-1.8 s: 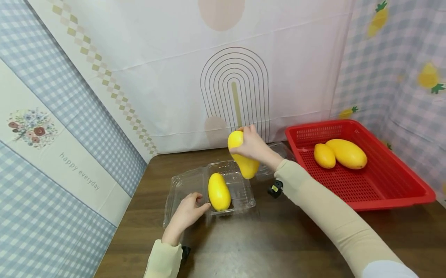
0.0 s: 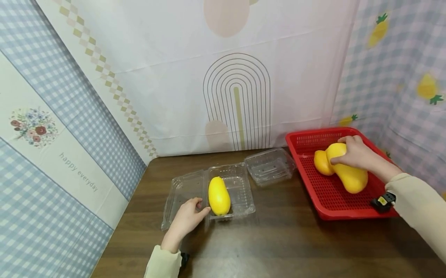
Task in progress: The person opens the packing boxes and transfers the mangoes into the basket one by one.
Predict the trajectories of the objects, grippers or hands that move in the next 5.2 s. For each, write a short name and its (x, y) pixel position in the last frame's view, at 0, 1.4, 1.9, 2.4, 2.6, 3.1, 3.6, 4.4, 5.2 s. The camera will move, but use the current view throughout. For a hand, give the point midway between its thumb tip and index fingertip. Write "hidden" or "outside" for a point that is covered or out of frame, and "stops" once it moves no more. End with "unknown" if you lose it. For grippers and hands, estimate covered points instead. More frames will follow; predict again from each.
large yellow mango: (347, 168) hidden hidden (357, 190) stops

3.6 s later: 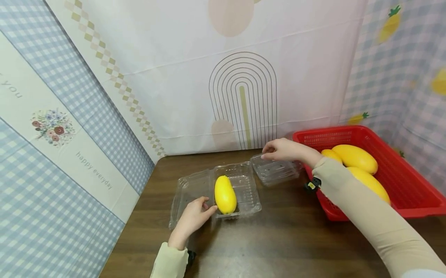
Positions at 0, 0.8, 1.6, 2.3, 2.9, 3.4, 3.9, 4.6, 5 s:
medium bright yellow mango: (225, 195) (225, 195) (225, 195) (230, 192) (234, 190) (235, 186) (233, 186) (237, 178) (240, 170)
right hand: (264, 157) (243, 178) (235, 185) (229, 185) (235, 180) (240, 175) (236, 182) (241, 173) (244, 166)

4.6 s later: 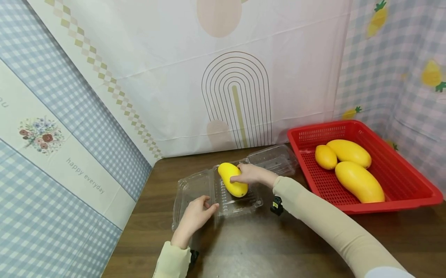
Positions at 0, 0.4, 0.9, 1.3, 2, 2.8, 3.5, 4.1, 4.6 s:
medium bright yellow mango: (232, 180) (234, 171) (250, 157) (275, 144) (320, 137) (328, 159) (326, 176) (323, 179) hidden
right hand: (236, 174) (238, 168) (255, 153) (280, 139) (326, 133) (332, 153) (326, 167) (321, 171) unknown

